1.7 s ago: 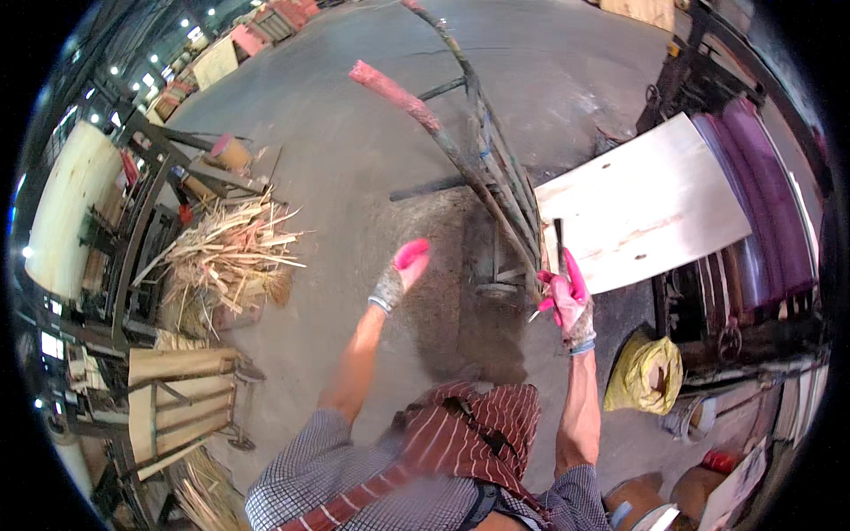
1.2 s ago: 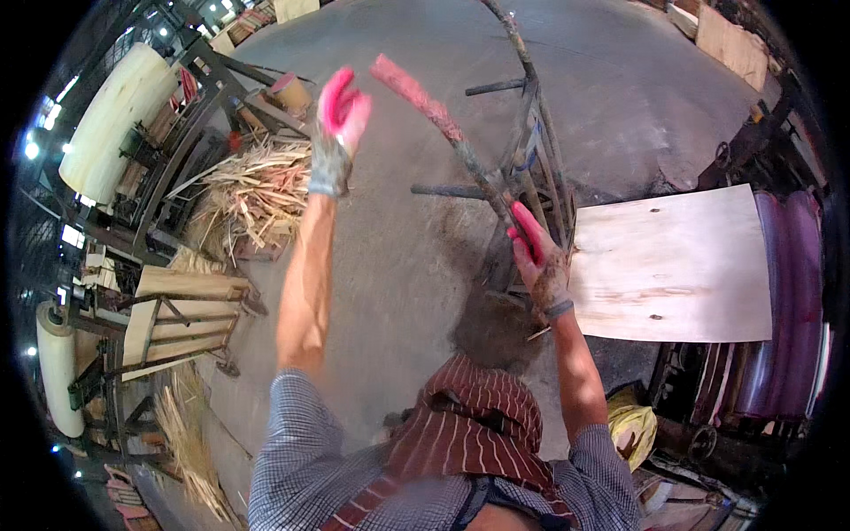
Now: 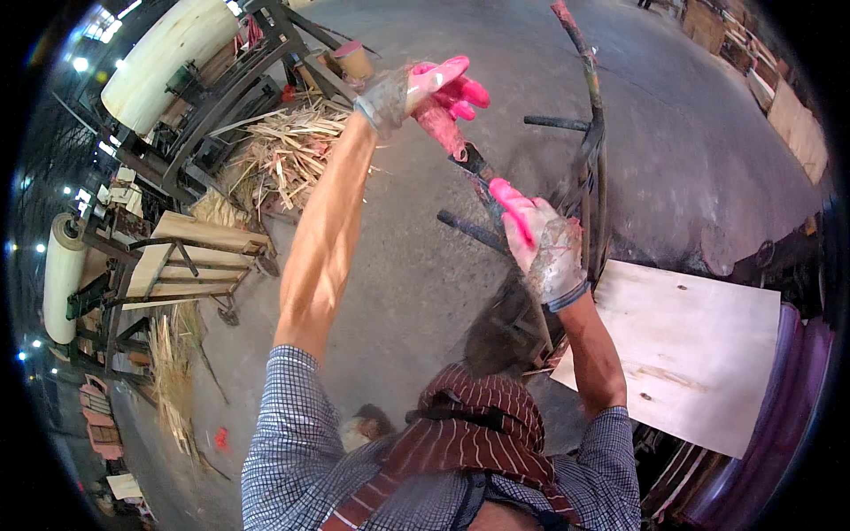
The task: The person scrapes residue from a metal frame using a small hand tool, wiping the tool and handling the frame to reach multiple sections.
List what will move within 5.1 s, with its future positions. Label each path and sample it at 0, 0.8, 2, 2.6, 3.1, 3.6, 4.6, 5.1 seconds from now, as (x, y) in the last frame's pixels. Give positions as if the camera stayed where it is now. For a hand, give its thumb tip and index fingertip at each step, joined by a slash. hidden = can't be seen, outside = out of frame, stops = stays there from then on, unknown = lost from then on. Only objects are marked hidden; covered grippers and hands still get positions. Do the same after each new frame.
small metal hand scraper: (489, 182) (480, 155) (507, 201) (455, 118) (503, 188) (454, 115) (447, 99) (519, 217)
left hand: (464, 63)/(477, 101) (480, 65)/(488, 101) (471, 76)/(470, 83) (465, 88)/(450, 105) (468, 80)/(450, 106) (462, 75)/(449, 106) (425, 43)/(424, 75) (456, 73)/(440, 97)
right hand: (513, 219)/(504, 192) (498, 185)/(497, 165) (525, 235)/(521, 217) (485, 147)/(471, 121) (539, 230)/(526, 205) (493, 155)/(473, 135) (484, 137)/(460, 113) (552, 240)/(538, 218)

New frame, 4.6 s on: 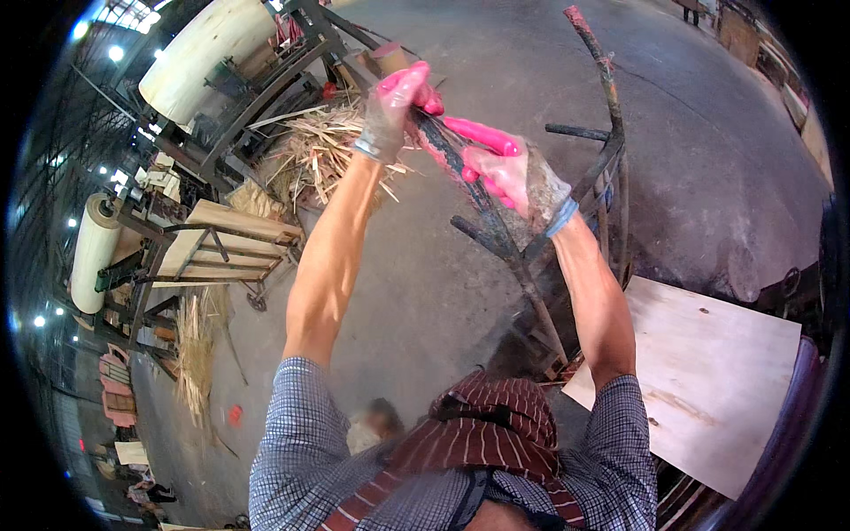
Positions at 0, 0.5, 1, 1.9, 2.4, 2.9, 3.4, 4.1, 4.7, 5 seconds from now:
small metal hand scraper: (438, 121) (518, 235) (498, 243) (492, 169) (508, 209) (444, 142) (482, 205) (449, 141) (451, 164) (431, 146)
left hand: (419, 67)/(420, 96) (455, 92)/(443, 115) (448, 95)/(446, 121) (475, 100)/(459, 125) (456, 100)/(453, 115) (443, 112)/(435, 129) (432, 119)/(422, 135) (413, 79)/(419, 120) (401, 88)/(407, 123) (420, 109)/(422, 128)
right hand: (472, 159)/(454, 134) (548, 261)/(538, 237) (530, 274)/(523, 253) (517, 210)/(508, 180) (534, 237)/(523, 217) (477, 177)/(458, 150) (521, 237)/(499, 215) (479, 172)/(460, 147) (502, 210)/(484, 180) (459, 175)/(438, 152)

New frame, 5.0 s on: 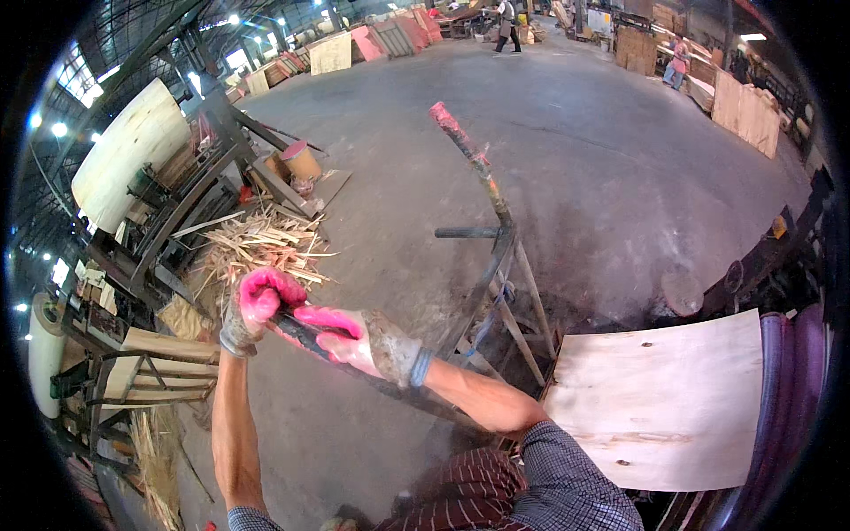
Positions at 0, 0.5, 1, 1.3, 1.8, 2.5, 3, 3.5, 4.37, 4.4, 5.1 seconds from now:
small metal hand scraper: (292, 316) (350, 345) (404, 384) (349, 358) (341, 356) (395, 380) (335, 349) (331, 334) (396, 395) (401, 399) (319, 355)
left hand: (274, 288)/(285, 296) (298, 293)/(288, 297) (289, 293)/(299, 284) (286, 293)/(294, 289) (269, 319)/(282, 279) (276, 280)/(277, 320) (259, 329)/(281, 272) (263, 252)/(282, 282) (226, 238)/(246, 271) (223, 240)/(245, 272) (255, 268)/(278, 260)
right hand: (318, 342)/(302, 317) (387, 369)/(365, 347) (444, 395)/(422, 383) (389, 373)/(362, 359) (378, 369)/(350, 355) (427, 382)/(400, 374) (357, 354)/(335, 351) (354, 346)/(335, 334) (421, 411)/(406, 387) (425, 416)/(411, 393) (334, 383)/(329, 355)

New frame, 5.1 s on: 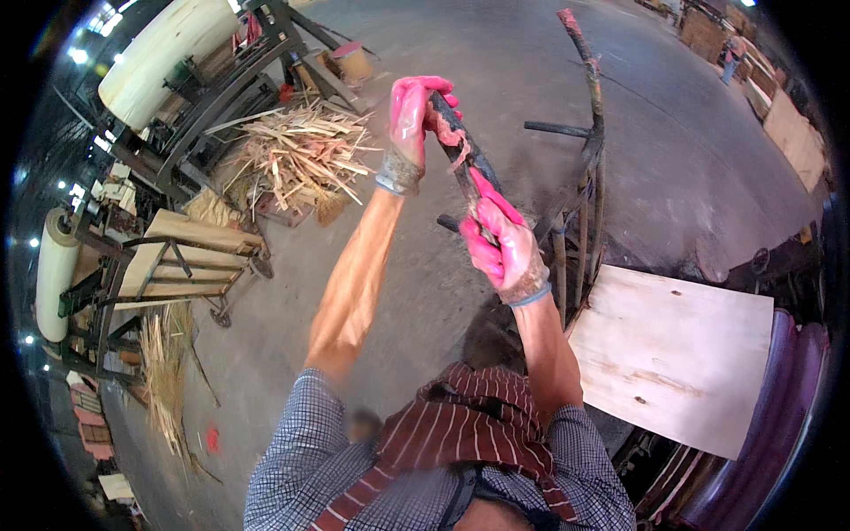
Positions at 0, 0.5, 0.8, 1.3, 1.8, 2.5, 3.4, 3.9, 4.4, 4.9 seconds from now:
small metal hand scraper: (467, 182) (485, 202) (496, 217) (483, 195) (428, 132) (470, 155) (469, 133) (494, 170) (508, 248) (470, 200)
left hand: (416, 85)/(438, 86) (441, 85)/(432, 81) (434, 84)/(429, 81) (429, 91)/(430, 84) (404, 80)/(425, 83) (393, 78)/(437, 80) (418, 77)/(438, 73) (433, 84)/(434, 93) (401, 72)/(432, 89) (414, 87)/(436, 79)
right hand: (487, 207)/(472, 186) (499, 238)/(491, 211) (523, 246)/(500, 233) (500, 211)/(486, 196) (444, 172)/(435, 151) (487, 196)/(480, 172) (498, 176)/(489, 143) (512, 221)/(512, 187) (516, 279)/(510, 254) (476, 229)/(474, 204)

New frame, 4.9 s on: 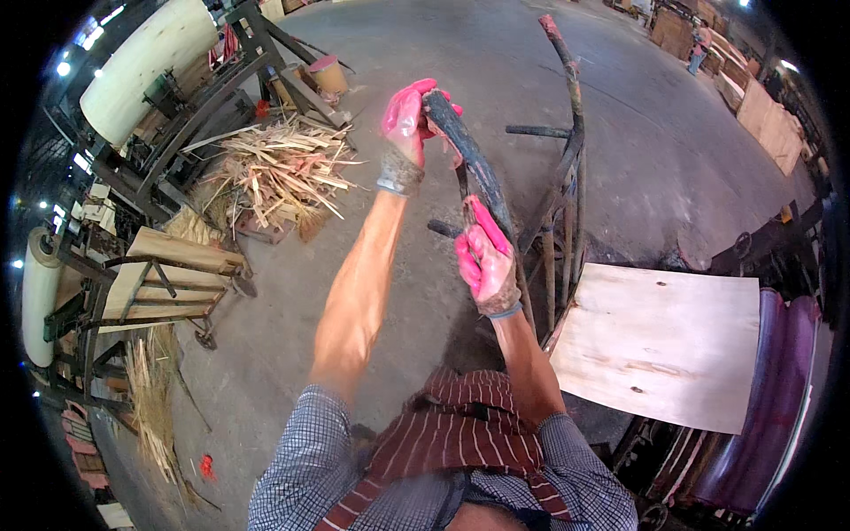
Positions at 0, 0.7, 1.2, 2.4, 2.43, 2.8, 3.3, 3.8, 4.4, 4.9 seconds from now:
small metal hand scraper: (466, 202) (498, 233) (494, 229) (455, 189) (447, 177) (488, 217) (449, 164) (465, 207) (432, 131) (447, 182)
left hand: (410, 90)/(429, 83) (426, 92)/(425, 81) (424, 88)/(433, 83) (421, 92)/(433, 87) (423, 92)/(435, 86) (445, 106)/(462, 99) (447, 110)/(454, 95) (402, 95)/(420, 98) (428, 82)/(445, 79) (430, 83)/(454, 89)
right hand: (474, 230)/(469, 206) (503, 267)/(497, 248) (501, 240)/(490, 221) (463, 228)/(461, 200) (457, 222)/(456, 194) (477, 239)/(488, 216) (445, 187)/(457, 160) (466, 244)/(466, 219) (435, 165)/(435, 139) (478, 178)/(464, 164)

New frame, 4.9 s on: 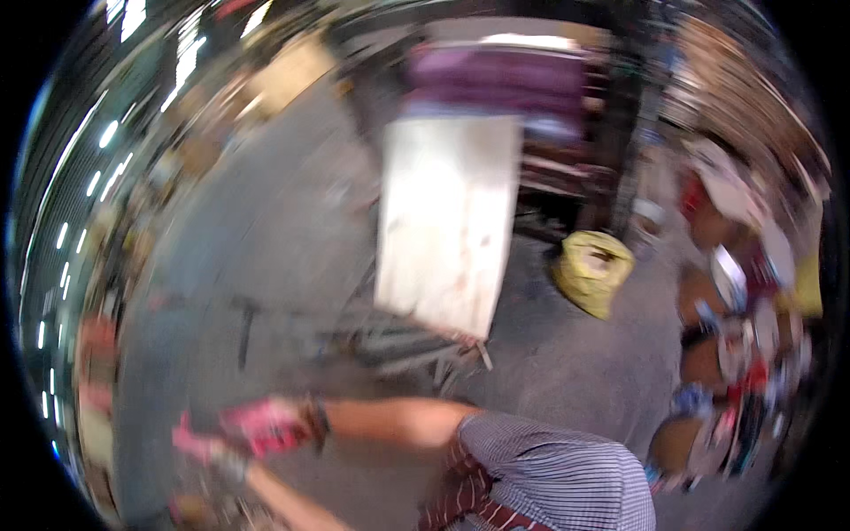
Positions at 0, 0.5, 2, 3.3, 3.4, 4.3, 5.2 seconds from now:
small metal hand scraper: (256, 442) (297, 438) (290, 386) (320, 393) (318, 394) (358, 464) (366, 466)
left hand: (176, 432)/(184, 414) (243, 437)/(250, 428) (293, 455)/(300, 447) (282, 471)/(290, 464) (276, 472)/(284, 466) (267, 440)/(275, 438) (275, 436)/(286, 438)
right hand: (243, 421)/(235, 428) (314, 438)/(307, 432) (312, 410)/(306, 399) (316, 410)/(323, 382) (311, 408)/(321, 380) (357, 484)/(364, 468) (356, 486)/(367, 491)

